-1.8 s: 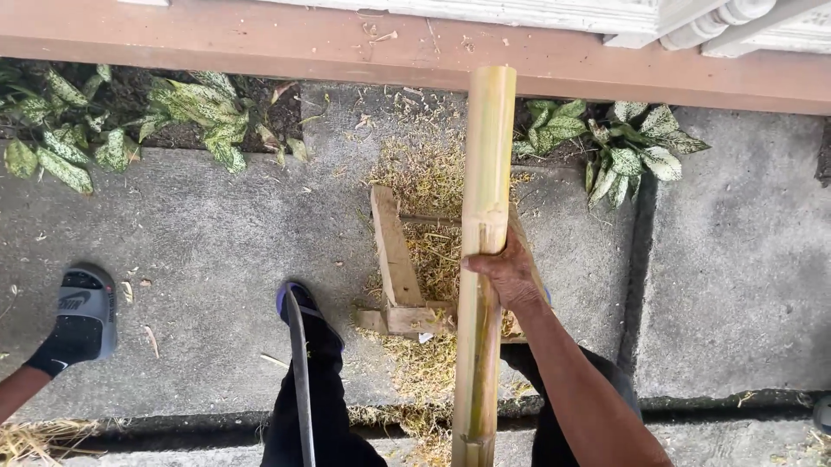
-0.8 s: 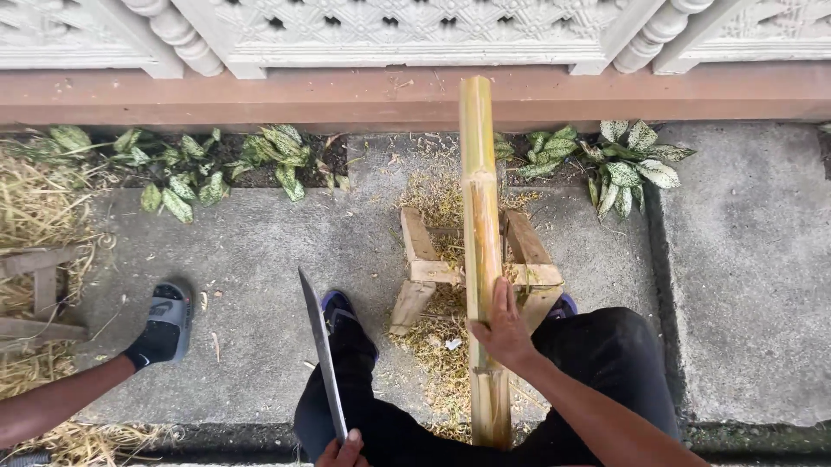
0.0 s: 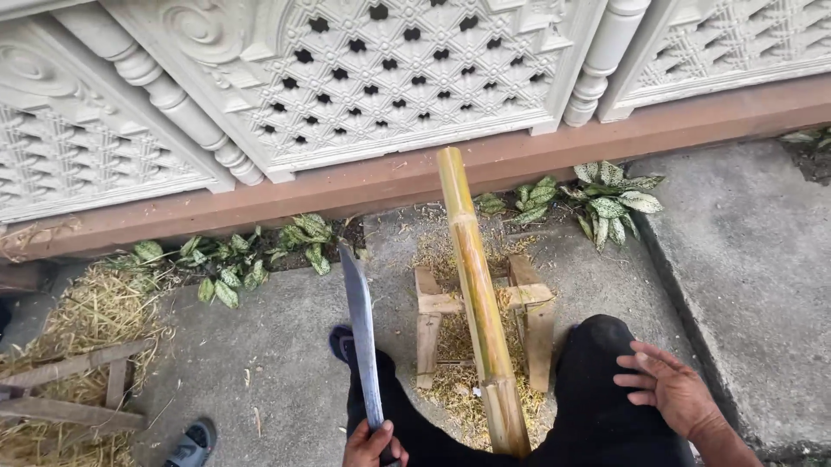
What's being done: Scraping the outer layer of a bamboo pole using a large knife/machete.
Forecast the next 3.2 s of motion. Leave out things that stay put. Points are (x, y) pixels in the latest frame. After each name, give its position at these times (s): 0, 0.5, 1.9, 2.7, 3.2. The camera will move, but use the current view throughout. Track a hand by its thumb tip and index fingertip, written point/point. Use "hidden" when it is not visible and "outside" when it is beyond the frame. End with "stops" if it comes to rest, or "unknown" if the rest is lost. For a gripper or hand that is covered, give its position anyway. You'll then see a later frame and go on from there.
bamboo pole: (479, 301) (479, 301) (460, 292) (463, 283) (464, 281)
machete with wooden handle: (367, 370) (401, 390) (402, 396) (366, 422) (368, 431)
left hand: (388, 415)/(388, 421) (413, 404)/(411, 419) (412, 455)/(409, 459) (380, 431)/(380, 446) (380, 433)/(380, 448)
right hand: (645, 355)/(632, 346) (593, 349)/(603, 329) (460, 324)/(465, 293) (482, 371)/(493, 372) (482, 380)/(494, 372)

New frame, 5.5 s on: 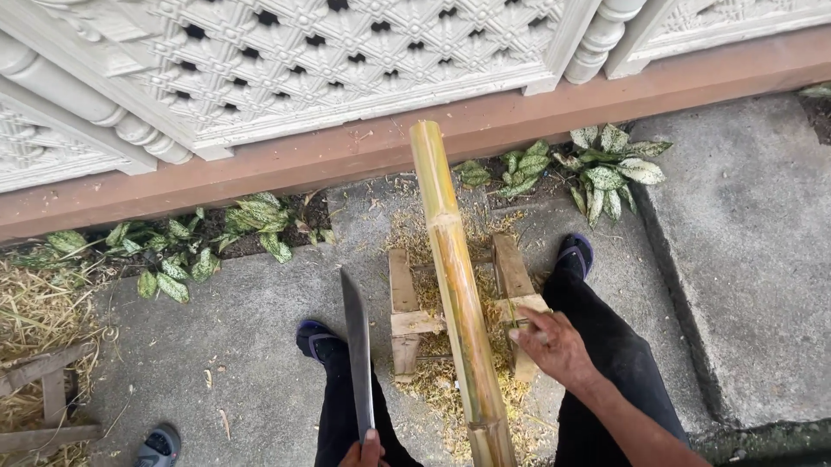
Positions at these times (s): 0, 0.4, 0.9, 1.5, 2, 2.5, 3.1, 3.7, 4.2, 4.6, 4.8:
machete with wooden handle: (362, 396) (409, 284) (391, 252) (392, 257) (391, 261) (391, 266) (389, 318) (390, 426) (388, 280) (395, 304) (397, 348)
left hand: (367, 426)/(374, 446) (401, 296)/(389, 314) (389, 256)/(372, 273) (394, 260)/(374, 277) (393, 263)/(373, 280) (393, 267)/(372, 284) (389, 323)/(370, 338) (396, 430)/(371, 444) (397, 281)/(374, 303) (403, 305)/(380, 317) (408, 350)/(384, 368)
right hand: (513, 337)/(520, 310) (471, 233)/(464, 191) (466, 218)/(478, 203) (461, 226)/(480, 214) (461, 227)/(477, 211) (465, 238)/(480, 224) (460, 286)/(476, 267) (476, 403)/(493, 375) (462, 254)/(484, 242) (470, 279)/(483, 255) (476, 324)/(493, 302)

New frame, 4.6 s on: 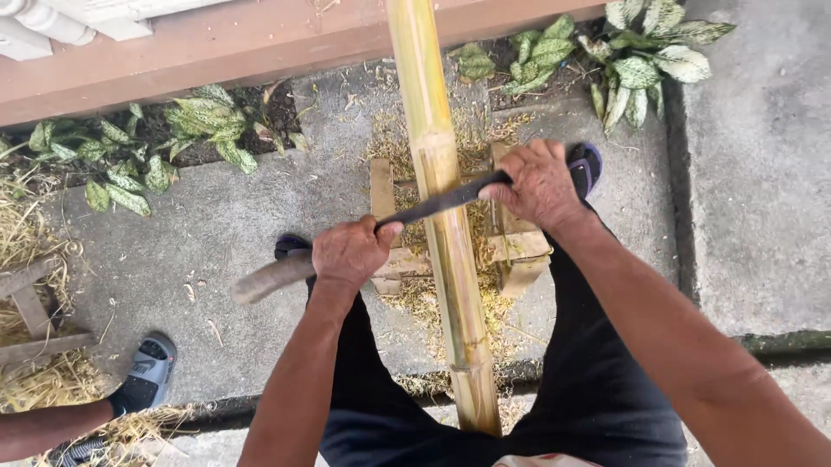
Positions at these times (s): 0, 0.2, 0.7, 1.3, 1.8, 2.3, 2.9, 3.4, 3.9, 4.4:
machete with wooden handle: (390, 223) (392, 272) (402, 323) (384, 172) (389, 273) (394, 293) (393, 237) (394, 230) (396, 258) (396, 303)
left hand: (399, 224)/(373, 236) (405, 274)/(378, 290) (409, 324)/(385, 336) (391, 178)/(368, 193) (397, 276)/(375, 283) (402, 299)/(377, 309) (400, 242)/(372, 260) (404, 230)/(377, 247) (403, 262)/(376, 274) (404, 306)/(379, 313)
right hand: (480, 196)/(498, 165) (483, 249)/(504, 223) (486, 297)/(500, 267) (468, 145)/(486, 113) (476, 252)/(493, 222) (489, 280)/(500, 250) (486, 223)/(501, 197) (492, 212)/(509, 186) (484, 238)/(497, 208) (491, 293)/(503, 271)

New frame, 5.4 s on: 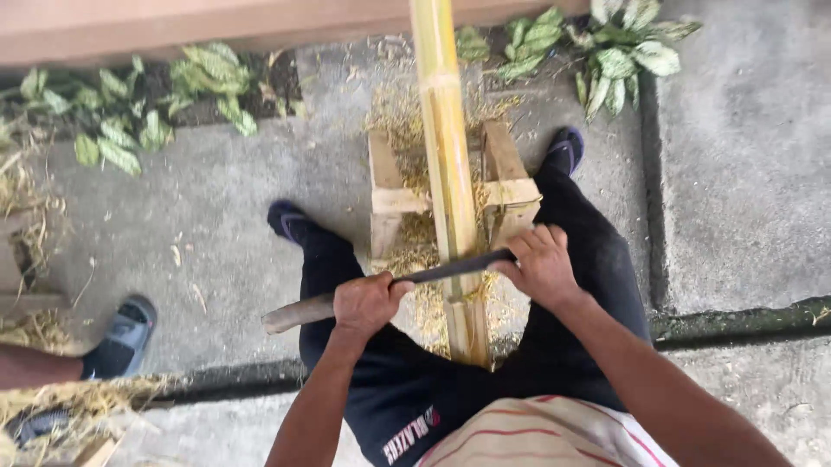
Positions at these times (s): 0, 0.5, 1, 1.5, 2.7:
machete with wooden handle: (405, 279) (413, 299) (404, 238) (419, 322) (419, 294)
left hand: (414, 284)/(391, 291) (419, 296)/(393, 299) (415, 256)/(390, 266) (429, 269)/(403, 279) (428, 305)/(405, 309)
right hand: (491, 269)/(507, 249) (500, 293)/(517, 271) (498, 226)/(505, 203) (511, 254)/(522, 236) (516, 283)/(526, 263)

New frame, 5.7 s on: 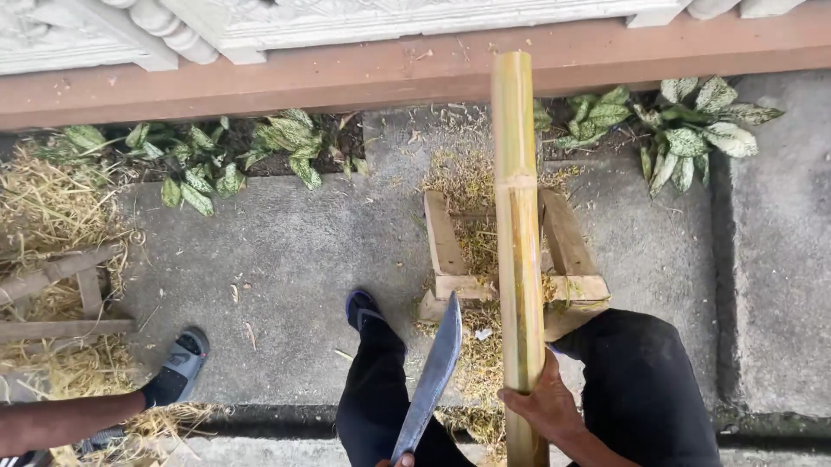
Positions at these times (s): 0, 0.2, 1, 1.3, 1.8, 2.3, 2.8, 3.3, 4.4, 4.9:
bamboo pole: (519, 259) (513, 274) (507, 309) (534, 346) (536, 345) (536, 345) (536, 345) (536, 345) (536, 345) (520, 331)
machete with wooden handle: hidden (396, 429) (381, 421) (392, 425) (383, 416) (384, 415) (387, 413) (374, 434) (384, 431) (386, 388)
right hand: (498, 390)/(539, 337) (501, 398)/(539, 357) (503, 430)/(535, 384) (522, 419)/(549, 380) (573, 347)/(564, 313) (564, 379)/(554, 367) (571, 385)/(574, 365) (577, 376)/(568, 365) (589, 371)/(567, 358) (513, 394)/(540, 355)

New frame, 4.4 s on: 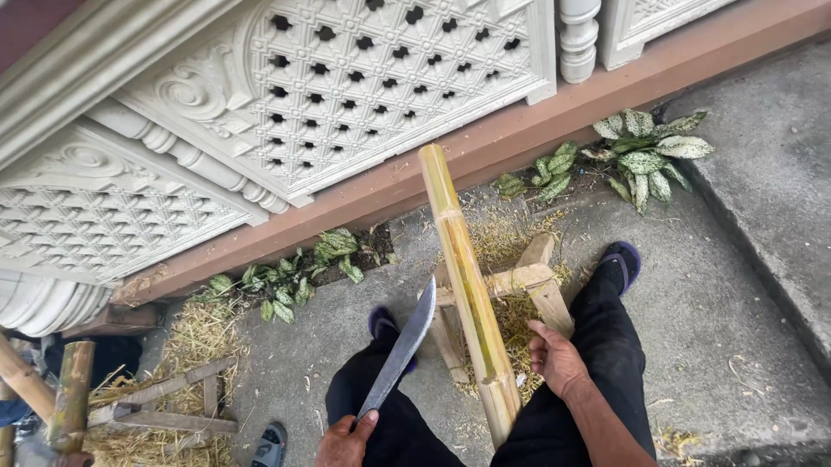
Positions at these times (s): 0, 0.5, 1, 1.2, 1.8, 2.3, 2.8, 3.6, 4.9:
bamboo pole: (471, 296) (464, 293) (449, 279) stops
machete with wooden handle: (374, 400) (376, 366) (378, 336) (378, 325) (394, 261) (396, 258) (404, 279) (414, 381) (410, 303)
right hand: (543, 328)/(530, 326) (469, 349)/(487, 313) (446, 225)/(467, 200) (441, 199)/(454, 174) (460, 226)/(473, 209) (460, 230)/(475, 210) (467, 254)/(484, 234) (489, 356)/(507, 335) (465, 280)/(480, 260)

